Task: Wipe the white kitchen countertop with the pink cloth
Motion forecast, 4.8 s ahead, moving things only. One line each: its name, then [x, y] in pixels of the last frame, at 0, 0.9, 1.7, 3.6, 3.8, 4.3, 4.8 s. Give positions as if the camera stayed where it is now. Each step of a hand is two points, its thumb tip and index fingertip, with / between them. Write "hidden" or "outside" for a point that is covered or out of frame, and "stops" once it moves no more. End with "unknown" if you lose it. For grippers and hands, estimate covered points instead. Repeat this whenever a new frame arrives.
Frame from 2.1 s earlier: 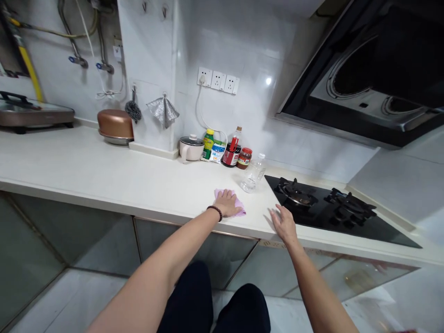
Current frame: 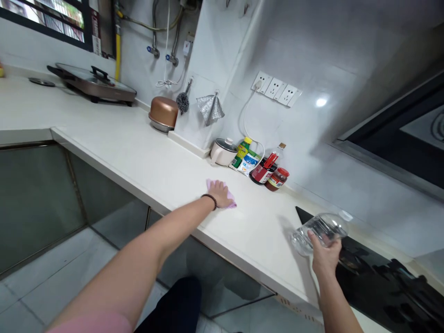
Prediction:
pink cloth: [221, 193] [224, 183] [272, 203] [260, 198] [252, 200] [265, 227] [269, 203]
left hand: [235, 203]/[227, 188] [234, 188]/[229, 179] [281, 214]/[280, 203] [272, 208]/[269, 200] [263, 208]/[258, 197] [273, 243]/[276, 226] [277, 217]/[279, 212]
right hand: [310, 232]/[332, 231] [283, 201]/[285, 195] [290, 202]/[287, 198] [283, 205]/[278, 203] [285, 205]/[280, 203] [284, 205]/[279, 203] [281, 205]/[277, 204]

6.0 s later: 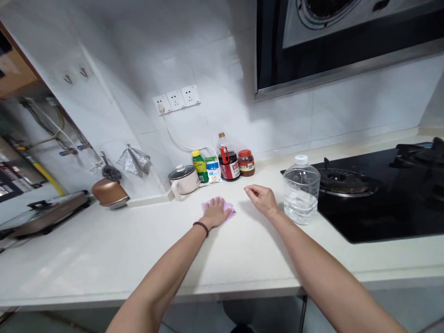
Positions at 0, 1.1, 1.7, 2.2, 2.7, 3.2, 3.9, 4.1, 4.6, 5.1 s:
pink cloth: [219, 209] [212, 194] [191, 206] [177, 209] [177, 203] [171, 212] [167, 210] [170, 207] [164, 213] [152, 211]
left hand: [231, 210]/[224, 200] [222, 193]/[216, 188] [202, 202]/[195, 199] [188, 205]/[182, 202] [187, 201]/[182, 199] [182, 209]/[177, 205] [176, 208]/[176, 203] [179, 204]/[178, 201] [173, 210]/[167, 207] [162, 208]/[156, 206]

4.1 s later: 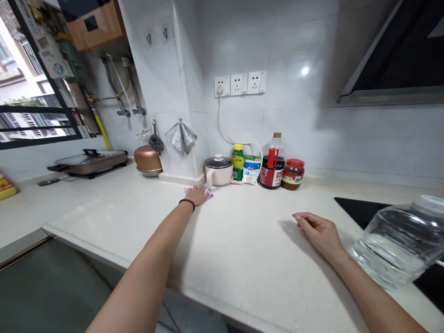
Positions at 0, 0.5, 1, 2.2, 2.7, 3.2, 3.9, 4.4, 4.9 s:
pink cloth: [199, 193] [192, 197] [181, 191] [202, 211] [218, 258] [234, 216] [247, 221] [291, 287] [301, 274]
left hand: [209, 193]/[207, 190] [202, 198]/[196, 191] [191, 191]/[184, 187] [211, 216]/[208, 203] [224, 277]/[234, 244] [244, 225]/[242, 208] [259, 230]/[254, 212] [313, 322]/[308, 272] unknown
right hand: [297, 219]/[293, 218] [299, 219]/[297, 218] [299, 220]/[297, 220] [297, 218]/[292, 219] [297, 220]/[292, 222] [293, 219]/[289, 222] [300, 217]/[295, 219] [302, 216]/[297, 217] [305, 215]/[299, 214]

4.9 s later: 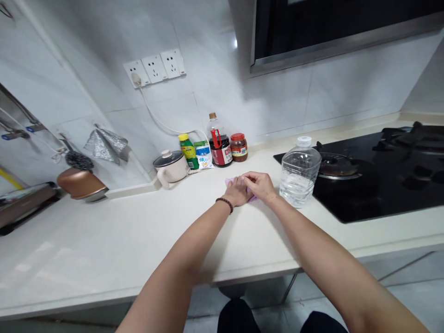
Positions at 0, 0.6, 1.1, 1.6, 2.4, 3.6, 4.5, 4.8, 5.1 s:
pink cloth: [246, 226] [254, 213] [261, 233] [237, 180] [196, 191] [194, 193] [160, 216] [211, 217] [243, 222]

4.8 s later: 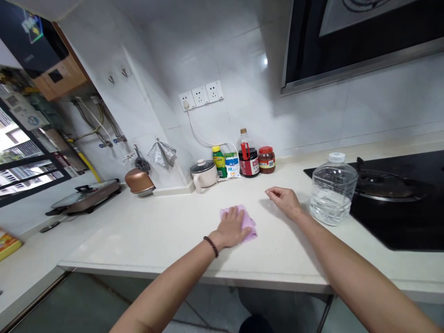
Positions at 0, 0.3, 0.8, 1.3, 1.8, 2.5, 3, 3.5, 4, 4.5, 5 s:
pink cloth: [239, 223] [271, 232] [206, 235] [156, 241] [242, 246] [273, 229] [273, 229] [273, 229] [273, 229] [299, 239] [320, 205]
clear plastic bottle with white cap: [333, 190] [333, 190] [333, 190] [333, 190] [333, 190] [333, 190] [333, 190] [328, 188] [258, 176] [245, 172] [245, 172]
left hand: [252, 230]/[244, 211] [290, 242]/[278, 216] [216, 242]/[213, 222] [164, 243]/[165, 229] [255, 265]/[253, 232] [248, 195]/[253, 193] [238, 192]/[240, 199] [242, 191]/[239, 188] [234, 190]/[238, 196] [238, 193]/[242, 199] [253, 197]/[256, 205]
right hand: [268, 193]/[266, 195] [269, 194]/[268, 196] [270, 194]/[270, 195] [270, 192]/[269, 194] [270, 191]/[269, 193] [269, 194]/[268, 196] [267, 197]/[269, 196] [328, 195]/[352, 183] [265, 190]/[273, 181] [296, 240]/[290, 223] [309, 207]/[311, 197]

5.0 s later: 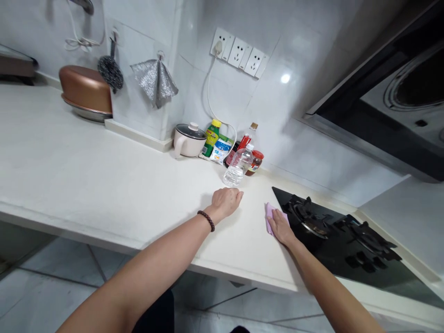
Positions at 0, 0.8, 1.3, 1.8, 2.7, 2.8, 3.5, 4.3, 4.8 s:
pink cloth: [276, 220] [274, 213] [284, 267] [247, 212] [238, 221] [234, 229] [293, 261] [274, 212] [252, 185]
left hand: [241, 193]/[236, 200] [233, 187]/[229, 193] [235, 186]/[232, 193] [237, 184]/[233, 191] [232, 181]/[228, 186] [230, 181]/[227, 186] [227, 185]/[223, 192] [259, 221]/[251, 226] [257, 214]/[250, 219]
right hand: [269, 218]/[270, 211] [266, 209]/[266, 203] [277, 267]/[272, 244] [242, 212]/[239, 201] [229, 221]/[229, 208] [226, 230]/[226, 213] [286, 262]/[282, 242] [267, 209]/[267, 201] [246, 185]/[245, 182]

